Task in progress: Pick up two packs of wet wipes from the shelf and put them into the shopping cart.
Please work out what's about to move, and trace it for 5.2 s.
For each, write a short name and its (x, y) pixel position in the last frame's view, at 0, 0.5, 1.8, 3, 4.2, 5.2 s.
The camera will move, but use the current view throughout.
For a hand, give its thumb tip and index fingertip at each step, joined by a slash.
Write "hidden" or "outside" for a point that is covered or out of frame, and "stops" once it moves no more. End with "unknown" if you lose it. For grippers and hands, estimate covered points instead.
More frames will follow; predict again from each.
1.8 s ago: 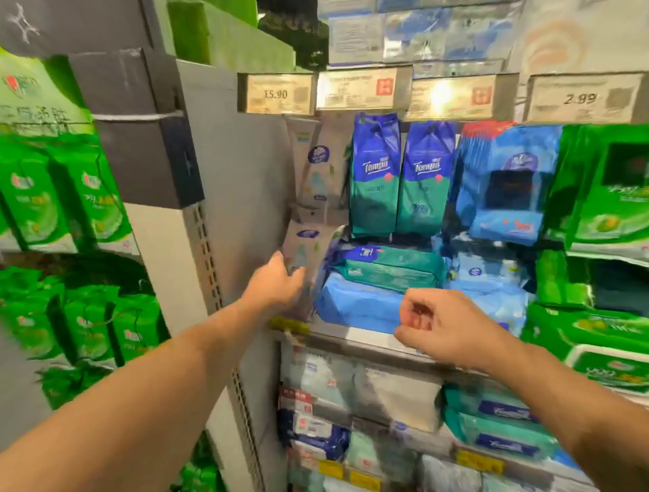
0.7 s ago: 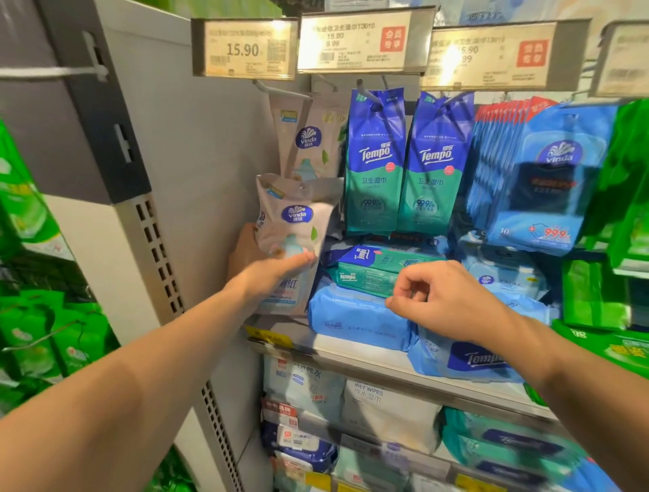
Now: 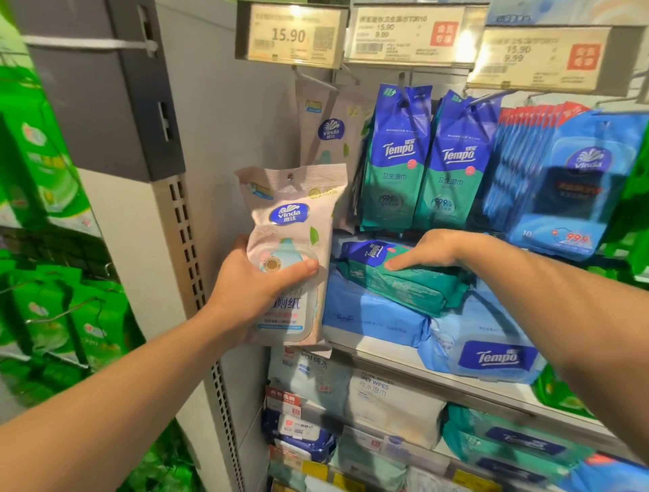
pale pink Vinda wipes pack: (289, 254) (280, 259) hidden outside outside outside
blue and teal Tempo wipes pack: (401, 274) (405, 273) hidden hidden outside hidden
left hand: (315, 268)/(294, 252) (294, 248)/(287, 260) unknown
right hand: (380, 266)/(417, 255) (383, 266)/(389, 271) unknown

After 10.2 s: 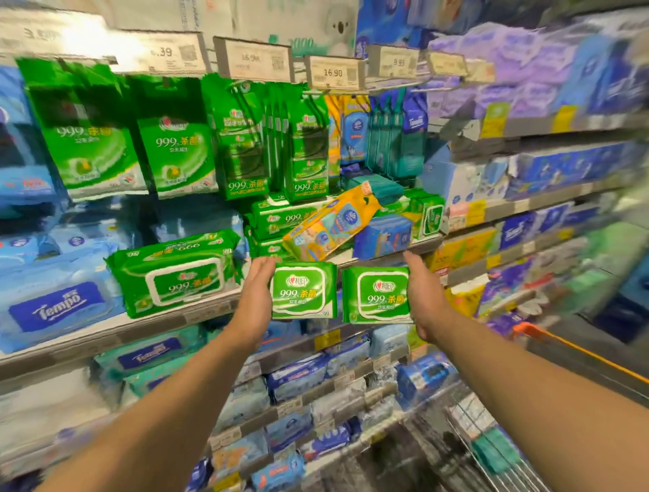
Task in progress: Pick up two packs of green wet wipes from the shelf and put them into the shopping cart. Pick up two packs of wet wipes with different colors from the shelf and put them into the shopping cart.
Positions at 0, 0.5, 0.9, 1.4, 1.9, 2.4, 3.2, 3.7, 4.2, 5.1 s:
small green wipes pack: (301, 290) (471, 311) (589, 355) (581, 450) outside (528, 490) (535, 472) hidden hidden hidden
small green wipes pack: (378, 294) (565, 339) outside outside outside outside (526, 485) (566, 436) hidden hidden
left hand: (275, 260)/(287, 267) (450, 280)/(457, 293) (578, 321)/(568, 331) (578, 448)/(567, 434) outside (525, 481)/(522, 481) (526, 442)/(521, 443) (546, 380)/(538, 379) (480, 274)/(439, 282) (332, 278)/(309, 285)
right hand: (409, 251)/(394, 270) (591, 308)/(563, 322) outside outside outside outside (534, 485)/(543, 491) (567, 386)/(581, 399) (487, 275)/(504, 282) (402, 288)/(430, 283)

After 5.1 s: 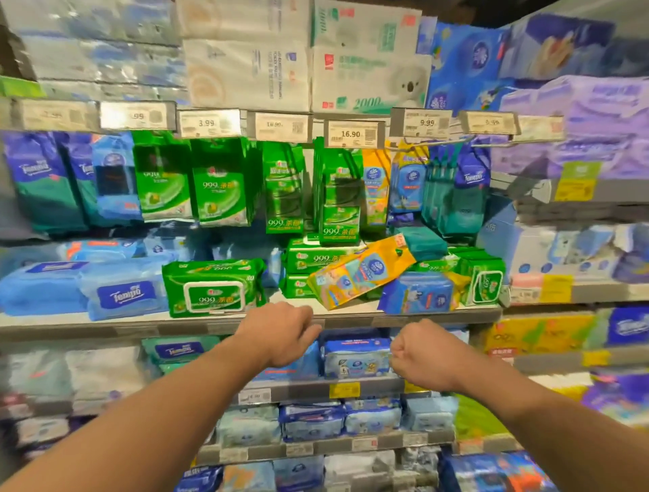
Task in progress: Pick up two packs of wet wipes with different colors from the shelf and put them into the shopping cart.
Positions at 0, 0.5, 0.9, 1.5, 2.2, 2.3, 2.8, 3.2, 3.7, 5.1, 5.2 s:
yellow Vinda wipes pack: (361, 271) (361, 271) (365, 258) (342, 265) (338, 265) (340, 265) (373, 273) (390, 272) (425, 292) outside outside
blue Vinda wipes pack with yellow top: (422, 293) (422, 293) (422, 293) (420, 293) (433, 285) (434, 283) (456, 275) (468, 287) (522, 319) outside outside
left hand: (321, 324)/(302, 326) (367, 289)/(345, 253) (371, 280)/(348, 261) (339, 245)/(336, 249) (332, 247)/(330, 259) (335, 247)/(333, 256) (371, 249)/(369, 254) (376, 240)/(385, 250) (406, 264)/(430, 275) outside outside
right hand: (396, 355)/(419, 358) (435, 334)/(461, 337) (421, 330)/(446, 330) (410, 283)/(407, 298) (434, 285)/(429, 287) (439, 280)/(433, 282) (476, 252)/(447, 250) (511, 251)/(474, 265) (562, 282)/(515, 299) outside outside

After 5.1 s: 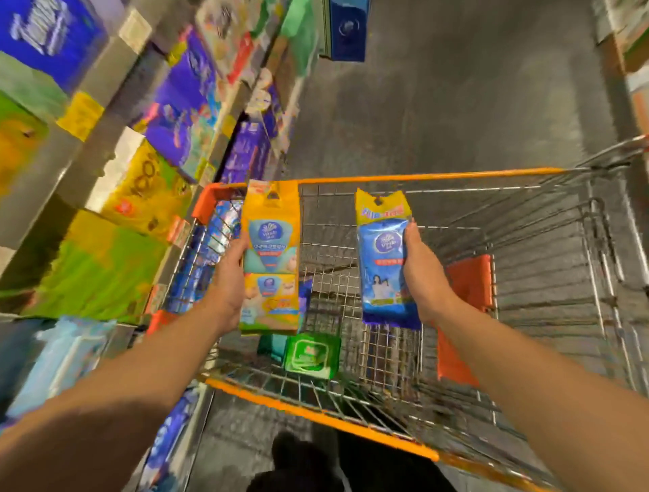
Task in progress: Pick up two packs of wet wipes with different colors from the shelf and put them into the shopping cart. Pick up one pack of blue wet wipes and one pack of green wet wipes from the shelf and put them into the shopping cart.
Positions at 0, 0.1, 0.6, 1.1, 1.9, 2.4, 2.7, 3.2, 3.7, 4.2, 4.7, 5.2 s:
yellow Vinda wipes pack: (271, 258) (269, 262) (353, 292) (361, 332) (359, 341) (359, 341) (359, 341) hidden hidden hidden hidden hidden
blue Vinda wipes pack with yellow top: (386, 260) (383, 272) (416, 311) (412, 329) (391, 350) (391, 355) (391, 355) hidden hidden hidden hidden hidden
left hand: (250, 238)/(285, 250) (252, 240)/(279, 251) (357, 290)/(351, 286) (365, 337)/(355, 324) (347, 316)/(333, 320) (348, 312)/(334, 315) (301, 297)/(283, 309) outside unknown
right hand: (407, 220)/(370, 243) (400, 237)/(369, 257) (421, 288)/(414, 306) (408, 312)/(408, 320) (384, 352)/(400, 346) (390, 335)/(401, 335) (311, 278)/(335, 289) outside unknown

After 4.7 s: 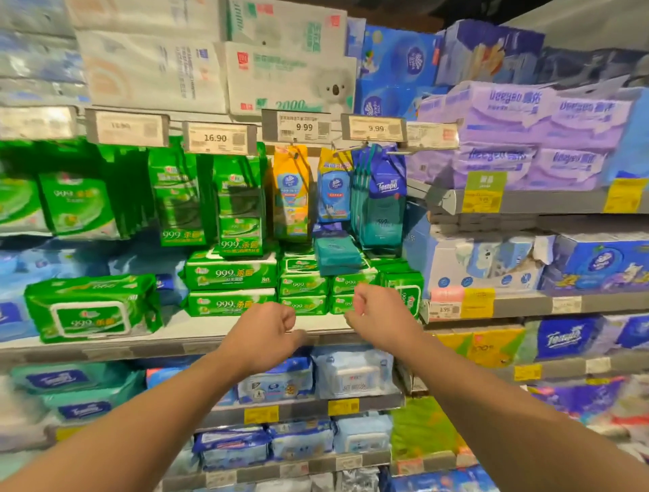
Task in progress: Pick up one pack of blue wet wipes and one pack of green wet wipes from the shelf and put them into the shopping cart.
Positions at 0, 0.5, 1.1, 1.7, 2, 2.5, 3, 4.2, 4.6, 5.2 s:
blue and teal Tempo wipes pack: (337, 252) (330, 238) (332, 269) (178, 336) outside outside outside (248, 331) (531, 418) outside
large green wipes pack with white lid: (93, 307) (93, 307) (93, 307) (93, 307) (93, 307) (107, 306) (97, 306) (369, 376) outside outside
left hand: (298, 332)/(279, 333) (250, 350)/(238, 352) (293, 276)/(289, 290) (169, 308)/(176, 308) outside outside outside (246, 304)/(251, 304) (542, 393)/(531, 392) outside
right hand: (352, 314)/(361, 314) (304, 257)/(351, 249) (314, 290)/(356, 269) (207, 338)/(204, 332) (119, 325)/(138, 303) (102, 309)/(165, 276) (99, 307)/(117, 300) (410, 350)/(418, 352) outside outside

